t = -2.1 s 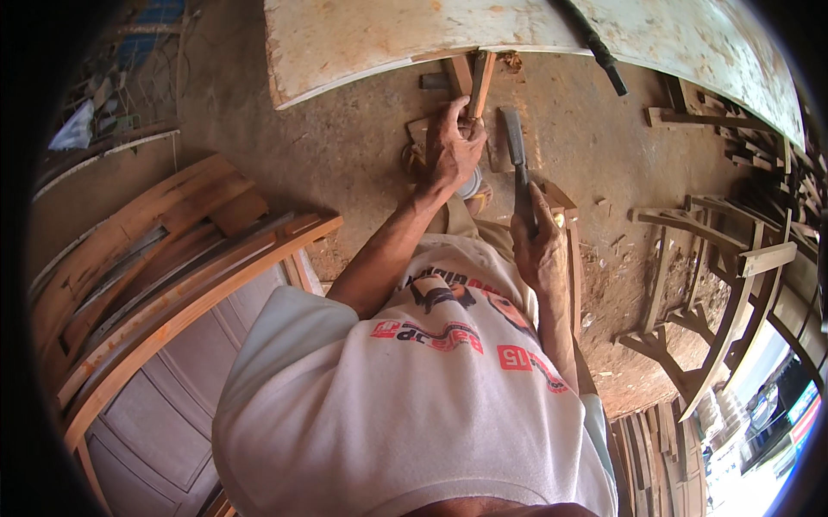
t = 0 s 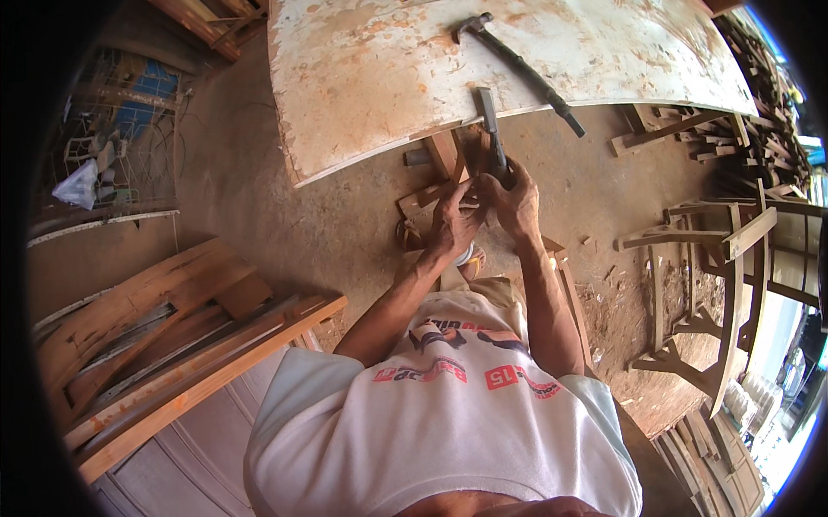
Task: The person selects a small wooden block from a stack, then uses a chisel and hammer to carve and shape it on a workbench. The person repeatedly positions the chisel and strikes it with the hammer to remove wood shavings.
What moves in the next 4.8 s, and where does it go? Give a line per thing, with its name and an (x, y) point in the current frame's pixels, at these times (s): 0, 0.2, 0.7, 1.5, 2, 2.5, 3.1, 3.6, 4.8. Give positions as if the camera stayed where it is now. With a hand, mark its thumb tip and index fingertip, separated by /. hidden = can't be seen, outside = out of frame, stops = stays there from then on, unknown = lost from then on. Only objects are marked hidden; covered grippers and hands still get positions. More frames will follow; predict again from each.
small wooden block: (476, 158) (490, 160) (475, 157) (466, 152) (464, 151) (465, 152) (469, 152) (467, 149) (453, 145)
steel chisel: (495, 142) (508, 152) (514, 191) (494, 215) (485, 196) (485, 205) (492, 178) (494, 206) (488, 177)
left hand: (483, 204)/(475, 181) (480, 195)/(472, 177) (477, 183)/(462, 171) (475, 184)/(466, 168) (469, 187)/(464, 174) (470, 184)/(466, 174) (475, 183)/(470, 167) (472, 184)/(467, 170) (458, 173)/(453, 160)
right hand: (486, 179)/(501, 163) (502, 189)/(515, 173) (517, 229)/(526, 206) (504, 252)/(505, 225) (493, 241)/(492, 216) (493, 236)/(492, 214) (499, 213)/(497, 193) (505, 244)/(502, 221) (492, 210)/(493, 188)

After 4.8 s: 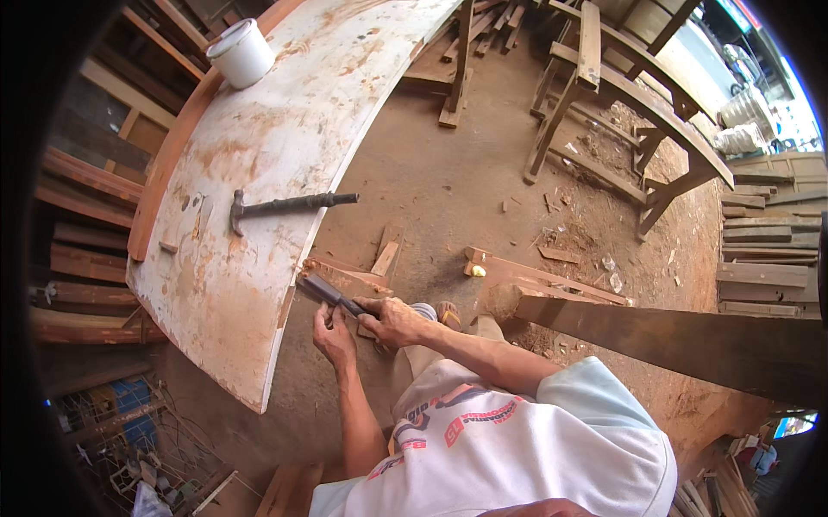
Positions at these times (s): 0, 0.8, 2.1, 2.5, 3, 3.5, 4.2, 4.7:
small wooden block: (314, 293) (319, 281) (438, 369) (364, 374) (395, 345) (448, 347) (442, 348) (496, 358)
steel chisel: (342, 300) (457, 343) (533, 365) (467, 342) (477, 367) (520, 363) (532, 382) (561, 409)
left hand: (336, 307)/(327, 301) (344, 290)/(329, 285) (450, 376)/(444, 364) (379, 387)/(376, 381) (403, 362)/(401, 352) (451, 363)/(449, 355) (437, 355)/(443, 352) (492, 375)/(490, 363)
right hand: (365, 319)/(356, 300) (464, 369)/(465, 354) (536, 379)/(534, 371) (479, 365)/(482, 349) (487, 386)/(488, 376) (521, 382)/(524, 370) (535, 402)/(536, 387) (552, 429)/(557, 416)

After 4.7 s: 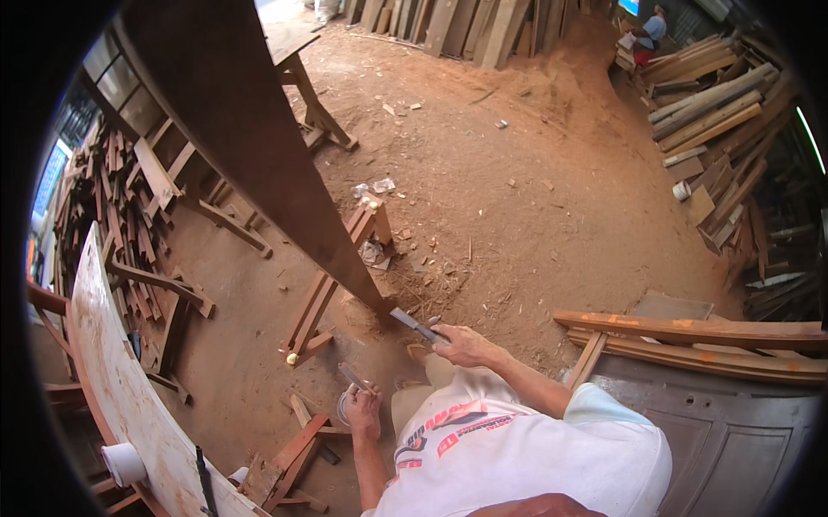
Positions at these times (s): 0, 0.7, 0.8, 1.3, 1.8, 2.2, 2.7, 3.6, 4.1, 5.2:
small wooden block: (353, 379) (444, 271) (457, 254) (473, 245) (474, 172) (552, 139) (632, 171) (547, 138) (509, 93) (396, 34)
steel chisel: (420, 328) (531, 279) (549, 270) (560, 250) (582, 192) (610, 210) (657, 212) (616, 150) (553, 91) (441, 5)
left hand: (365, 388)/(360, 382) (452, 281)/(436, 268) (466, 266)/(452, 252) (472, 243)/(469, 243) (484, 182)/(473, 178) (552, 147)/(550, 149) (632, 173)/(628, 182) (558, 148)/(551, 152) (518, 99)/(514, 105) (404, 35)/(400, 39)
right hand: (436, 347)/(433, 331) (537, 301)/(530, 291) (553, 289)/(547, 280) (564, 266)/(558, 263) (591, 203)/(585, 202) (613, 217)/(612, 220) (663, 219)/(657, 222) (622, 156)/(616, 156) (566, 96)/(558, 99) (451, 5)/(447, 11)

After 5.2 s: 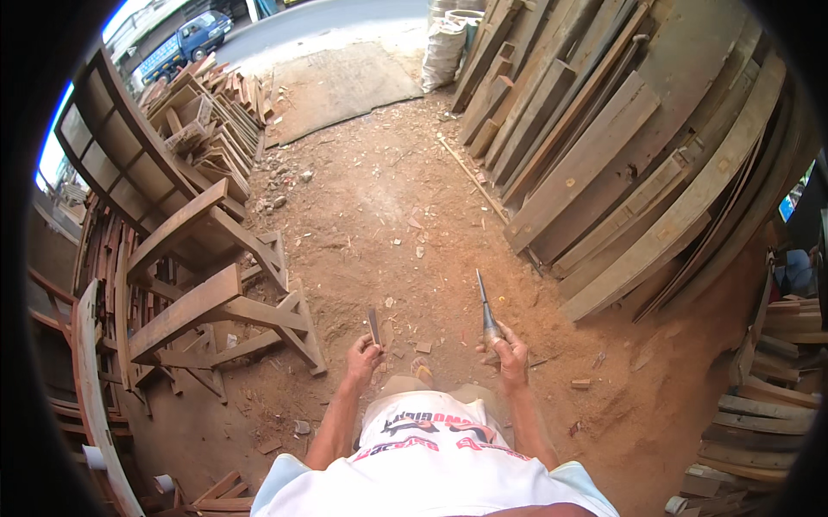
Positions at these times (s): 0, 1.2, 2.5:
small wooden block: (374, 328) (458, 71) (561, 69)
steel chisel: (486, 310) (508, 97) (554, 67)
left hand: (379, 348)/(378, 339) (455, 73)/(461, 78) (555, 67)/(559, 72)
right hand: (495, 341)/(494, 323) (505, 105)/(511, 106) (538, 68)/(551, 72)

